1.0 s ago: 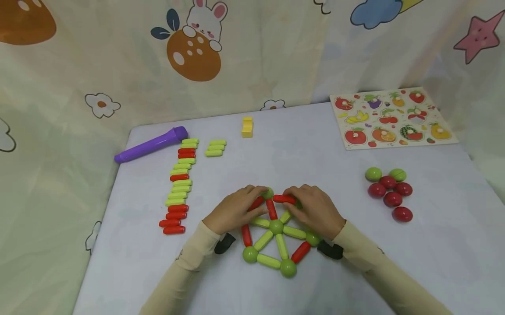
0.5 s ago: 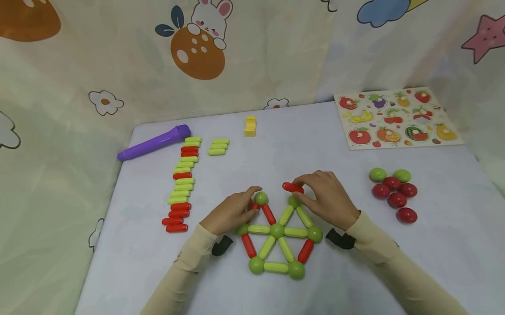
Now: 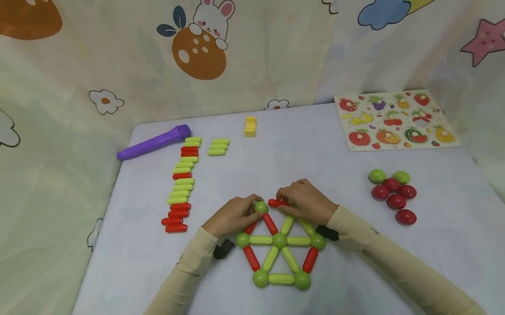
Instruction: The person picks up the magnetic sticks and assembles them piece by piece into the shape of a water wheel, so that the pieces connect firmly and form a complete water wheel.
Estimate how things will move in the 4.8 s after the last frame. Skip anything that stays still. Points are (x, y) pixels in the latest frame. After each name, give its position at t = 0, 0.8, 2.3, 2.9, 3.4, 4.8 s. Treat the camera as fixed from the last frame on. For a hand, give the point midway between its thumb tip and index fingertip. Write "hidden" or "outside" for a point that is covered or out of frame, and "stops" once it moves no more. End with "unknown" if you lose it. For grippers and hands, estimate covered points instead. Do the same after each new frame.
red magnetic stick: (177, 228) (177, 228) (179, 227) (233, 229) (282, 239) (281, 240)
left hand: (265, 211) (260, 210) (184, 226) (235, 234) (285, 246) (174, 221)
right hand: (281, 207) (282, 213) (334, 199) (336, 199) (337, 199) (378, 197)

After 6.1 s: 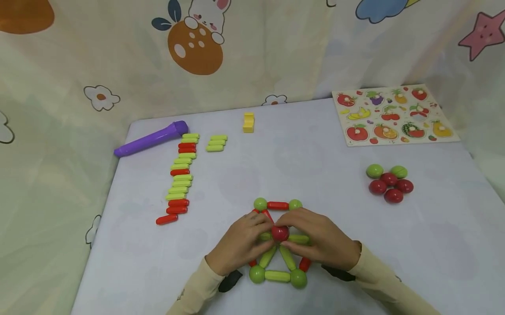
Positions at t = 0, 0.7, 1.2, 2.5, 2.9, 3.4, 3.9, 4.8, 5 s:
red magnetic stick: (166, 220) (166, 220) (166, 220) (300, 233) (309, 230) (302, 236) stops
red magnetic stick: (177, 210) (177, 210) (177, 210) (177, 210) (177, 210) (177, 210) (177, 210) (219, 210) (273, 232)
left hand: (280, 240) (280, 240) (222, 218) (295, 239) (295, 237) (300, 241) (300, 240) (221, 215) (268, 234)
right hand: (282, 239) (386, 188) (387, 195) (296, 236) (307, 235) (307, 233) (388, 192) (374, 191) (326, 223)

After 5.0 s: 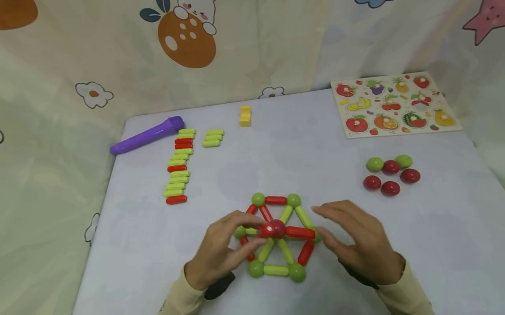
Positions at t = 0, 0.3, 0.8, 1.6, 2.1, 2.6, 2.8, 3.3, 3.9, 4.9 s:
red magnetic stick: (267, 230) (301, 245) (323, 231) (319, 234) (319, 234) hidden hidden hidden hidden hidden
red magnetic stick: (176, 199) (176, 199) (176, 199) (176, 199) (176, 199) (176, 199) (176, 199) (176, 199) (178, 201) (291, 268)
red magnetic ball: (391, 188) (391, 188) (391, 188) (388, 188) (343, 219) (323, 231) stops
left hand: (264, 232) (297, 246) (298, 234) (298, 236) (299, 235) (297, 234) (298, 234) (274, 218) (177, 205) (288, 267)
right hand: (322, 219) (297, 247) (321, 236) (383, 191) (344, 218) (323, 234) (323, 235) (327, 230) (335, 225) (341, 253)

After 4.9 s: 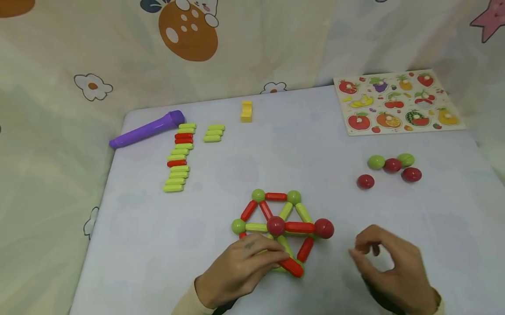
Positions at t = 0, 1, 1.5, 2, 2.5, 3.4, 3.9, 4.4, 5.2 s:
hexagonal magnetic wheel frame: (275, 232) (275, 232) (275, 232) (275, 232) (275, 232) (261, 193) stops
red magnetic stick: (275, 197) (275, 197) (275, 197) (275, 197) (275, 197) (246, 169) stops
red magnetic stick: (300, 227) (300, 227) (300, 227) (300, 227) (300, 227) (276, 171) stops
red magnetic stick: (291, 266) (295, 250) (292, 247) (291, 247) (291, 247) (280, 189) stops
red magnetic ball: (275, 226) (275, 226) (275, 226) (275, 226) (275, 226) (260, 182) stops
red magnetic ball: (324, 228) (324, 228) (324, 228) (324, 228) (324, 228) (292, 161) stops
lime green magnetic stick: (174, 188) (174, 188) (174, 188) (174, 188) (174, 188) (174, 188) (184, 188) (193, 188) (307, 196)
left hand: (288, 264) (267, 241) (271, 234) (275, 234) (275, 233) (255, 200) (190, 188) (196, 192) (284, 205)
right hand: (342, 252) (297, 261) (292, 259) unknown

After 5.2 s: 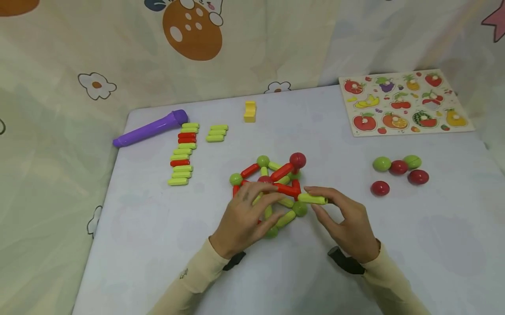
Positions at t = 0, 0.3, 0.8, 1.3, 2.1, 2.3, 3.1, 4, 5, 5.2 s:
red magnetic ball: (380, 188) (380, 188) (380, 188) (367, 183) (304, 200) stops
lime green magnetic stick: (312, 199) (308, 201) (305, 205) (305, 205) hidden hidden hidden hidden hidden hidden
lime green magnetic stick: (178, 182) (178, 182) (178, 182) (178, 182) (178, 182) (178, 182) (180, 183) (261, 204) (266, 205) (266, 205)
left hand: (289, 207) (284, 190) (283, 190) (282, 191) (282, 191) (283, 192) (180, 187) (260, 209) (207, 181) (188, 175)
right hand: (310, 205) (304, 200) (322, 191) (366, 185) (306, 205) (307, 204) (326, 192) stops

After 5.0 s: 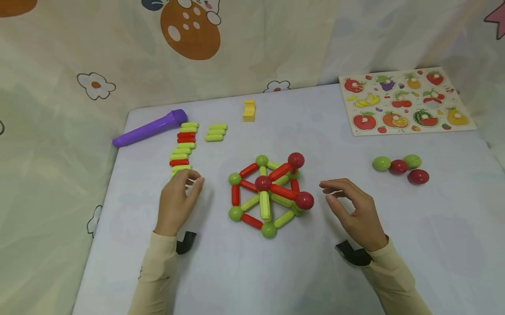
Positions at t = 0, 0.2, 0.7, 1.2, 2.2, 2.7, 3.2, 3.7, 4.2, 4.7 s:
red magnetic ball: (418, 176) (418, 176) (418, 176) (418, 176) (418, 176) (414, 179) (333, 220) (268, 233) stops
lime green magnetic stick: (180, 175) (180, 175) (184, 178) (248, 230) (268, 230) (268, 230) (268, 230) hidden hidden hidden
left hand: (205, 181) (186, 175) (187, 179) (246, 231) (266, 233) (258, 209) (267, 212) (268, 210) (252, 202) (183, 172)
right hand: (327, 192) (327, 192) (328, 192) (329, 192) (403, 168) (415, 179) (340, 217) (271, 239) (278, 235) (299, 239)

